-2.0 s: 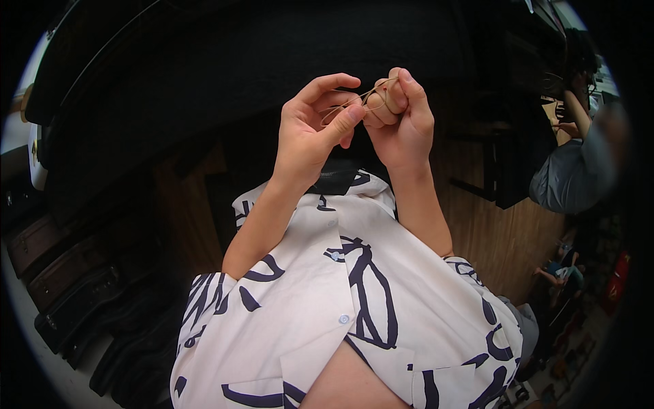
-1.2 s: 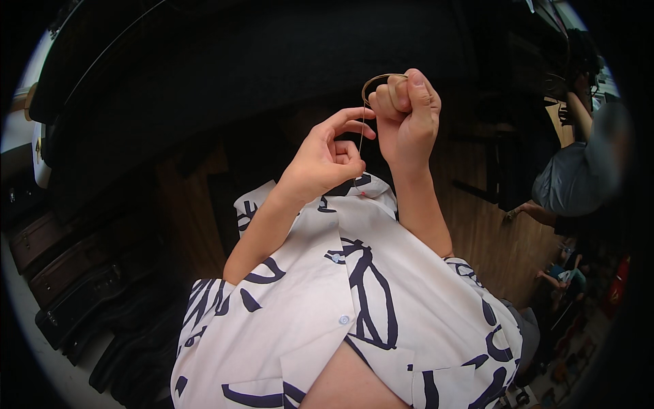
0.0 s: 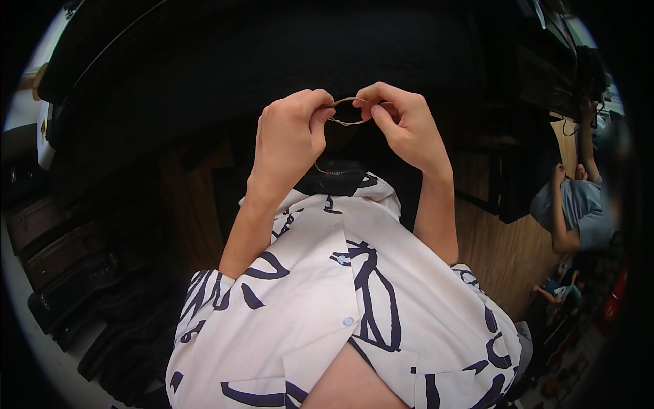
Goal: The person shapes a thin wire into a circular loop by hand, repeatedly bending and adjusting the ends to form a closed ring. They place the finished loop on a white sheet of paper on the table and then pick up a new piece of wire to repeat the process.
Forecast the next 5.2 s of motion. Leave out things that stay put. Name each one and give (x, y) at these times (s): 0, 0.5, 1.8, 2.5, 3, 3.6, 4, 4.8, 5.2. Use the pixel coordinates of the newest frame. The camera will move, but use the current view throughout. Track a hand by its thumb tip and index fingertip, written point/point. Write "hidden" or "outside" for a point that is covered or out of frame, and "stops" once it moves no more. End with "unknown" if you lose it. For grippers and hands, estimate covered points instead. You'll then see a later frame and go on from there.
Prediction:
bronze guitar string: (348, 110) (354, 113) (305, 97) (317, 96) (309, 84) (318, 83) (312, 98) stops
left hand: (328, 109)/(330, 106) (315, 112)/(321, 104) (300, 96)/(300, 86) (308, 101)/(312, 95) (317, 100)/(311, 93) (317, 109)/(312, 95) (305, 98)/(303, 96) (313, 102)/(307, 87) (307, 92)/(308, 83)
right hand: (372, 103)/(361, 104) (365, 97)/(361, 97) (336, 86)/(341, 93) (344, 85)/(347, 91) (338, 83)/(342, 90) (345, 82)/(348, 92) (344, 94)/(347, 77) (338, 103)/(324, 90) (340, 102)/(321, 82)

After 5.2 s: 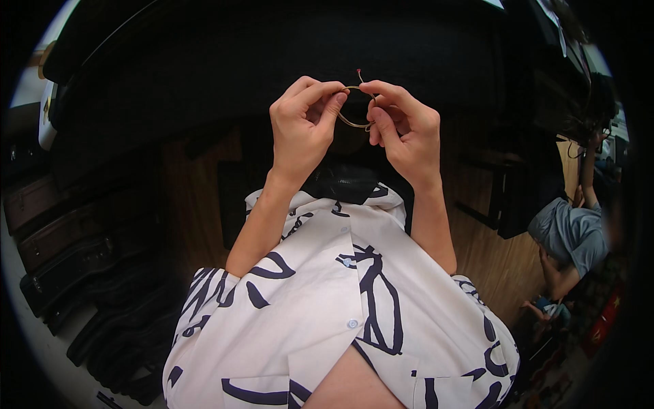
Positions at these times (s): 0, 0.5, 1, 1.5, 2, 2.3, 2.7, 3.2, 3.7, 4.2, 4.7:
bronze guitar string: (357, 106) (364, 110) (367, 114) (367, 118) (371, 121) (374, 114) (423, 10) outside stops
left hand: (343, 96)/(345, 86) (351, 100)/(354, 93) (356, 105)/(358, 97) (353, 107)/(359, 100) (356, 106)/(363, 101) (358, 102)/(359, 99) (372, 35)/(371, 30) (363, 39)/(367, 37) (199, 35)/(194, 29) (204, 26)/(202, 25) (207, 26)/(203, 27)
right hand: (376, 111)/(362, 89) (382, 102)/(373, 85) (384, 101)/(374, 87) (387, 101)/(379, 94) (390, 109)/(376, 112) (385, 111)/(385, 107) (441, 16)/(435, 12) outside (313, 16)/(310, 17) (282, 40)/(278, 37) (263, 7)/(265, 4)

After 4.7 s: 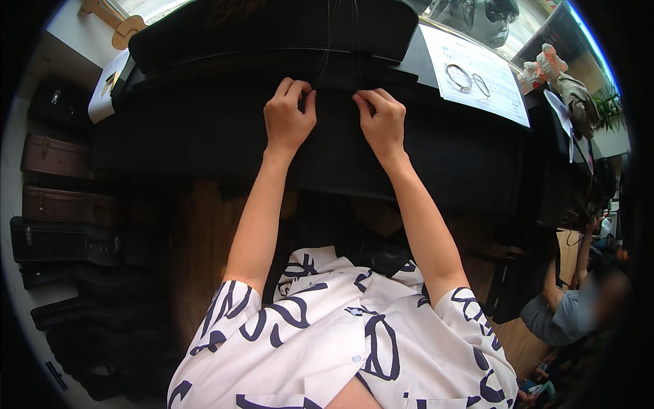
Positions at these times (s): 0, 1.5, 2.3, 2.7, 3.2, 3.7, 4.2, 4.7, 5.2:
thin silver guitar string: (358, 56) (428, 237) (490, 165) (511, 135) (409, 141) (398, 162) (417, 98) (418, 101) (436, 86)
thin silver guitar string: (327, 49) (333, 2) (356, 28) (351, 20) (313, 23) (315, 37) (321, 37) (331, 37) (370, 84)
left hand: (311, 93)/(309, 93) (301, 90)/(297, 87) (339, 84)/(328, 91) (343, 82)/(338, 80) (318, 82)/(307, 81) (299, 94)/(294, 85) (313, 89)/(305, 94) (327, 83)/(322, 90) (344, 131)/(341, 133)
right hand: (359, 97)/(361, 95) (538, 335)/(519, 331) (539, 263)/(523, 278) (523, 251)/(510, 267) (512, 254)/(502, 265) (507, 248)/(501, 258) (504, 249)/(498, 259) (505, 247)/(497, 258) (509, 246)/(501, 256)

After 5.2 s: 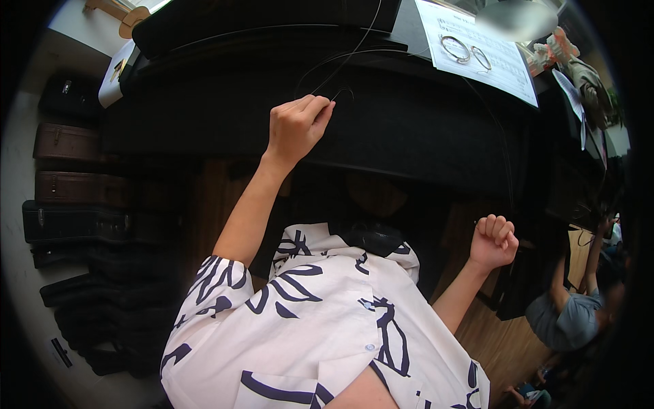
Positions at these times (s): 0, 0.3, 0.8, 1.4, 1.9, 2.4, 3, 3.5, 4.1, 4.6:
thin silver guitar string: (429, 59) (406, 119) (357, 181) (350, 223) (334, 196) (332, 199) (507, 206) (453, 198) (474, 230) hidden
thin silver guitar string: (349, 56) (327, 56) (323, 154) stops
left hand: (329, 104)/(326, 106) (325, 117)/(330, 107) (296, 129)/(303, 126) (348, 156)/(332, 162) (303, 103)/(309, 120) (268, 104)/(287, 118) (399, 266)/(402, 266) (385, 234)/(378, 238) (458, 232)/(485, 245) (439, 237)/(440, 236)
right hand: (509, 233)/(500, 244) (505, 234)/(496, 245) (498, 230)/(490, 240) (495, 231)/(487, 240) (493, 230)/(482, 238) (497, 220)/(486, 233) (507, 217)/(499, 233) (503, 230)/(493, 244) (487, 238)/(469, 263) (485, 225)/(463, 234)

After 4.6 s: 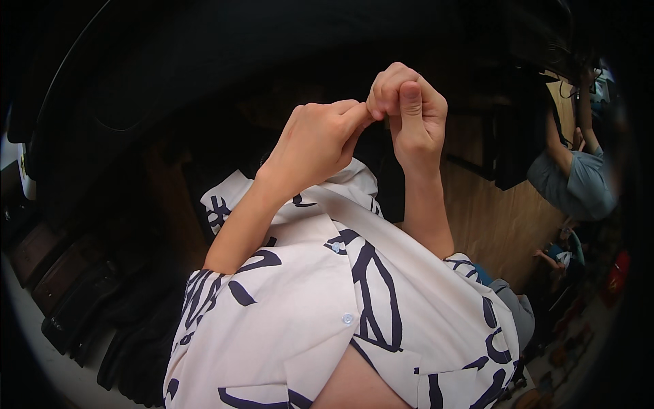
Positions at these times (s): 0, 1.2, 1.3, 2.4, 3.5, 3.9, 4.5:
thin silver guitar string: hidden (372, 109) (370, 103) (347, 144) (352, 112) (341, 130) (347, 113)
left hand: (361, 125)/(360, 123) (333, 141)/(345, 117) (335, 139)/(342, 126) (332, 104)/(333, 97) (319, 139)/(320, 137) (318, 120)/(318, 115) (304, 117)/(309, 131)
right hand: (409, 81)/(382, 108) (331, 137)/(295, 142) (332, 127)/(297, 126) (305, 215)/(289, 207) (325, 147)/(344, 154) (352, 150)/(385, 167) (396, 90)/(410, 123)

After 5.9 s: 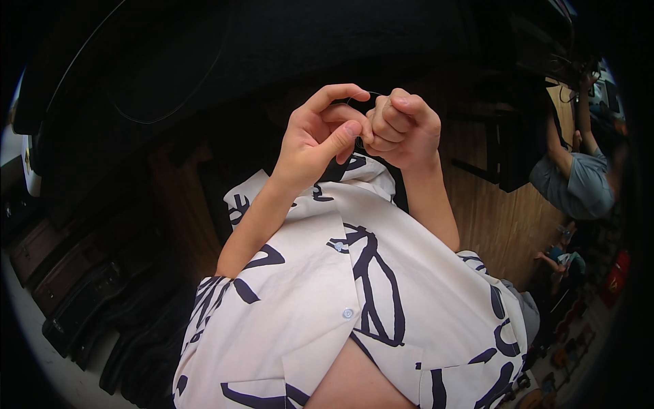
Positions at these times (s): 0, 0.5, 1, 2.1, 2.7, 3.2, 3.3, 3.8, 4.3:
thin silver guitar string: (374, 100) (368, 99) (397, 89) (368, 117) (373, 108) (375, 108) (374, 108) (378, 114) (380, 117)
left hand: (363, 129)/(363, 96) (367, 128)/(367, 96) (345, 117)/(355, 110) (356, 110)/(358, 99) (365, 123)/(368, 116) (365, 130)/(364, 114) (359, 128)/(361, 112) (358, 137)/(364, 133) (361, 121)/(364, 109)
right hand: (399, 95)/(414, 125) (380, 95)/(395, 131) (409, 80)/(416, 110) (403, 105)/(415, 137) (404, 102)/(414, 133) (400, 100)/(414, 133) (403, 99)/(415, 132) (414, 105)/(423, 135) (417, 105)/(423, 133)

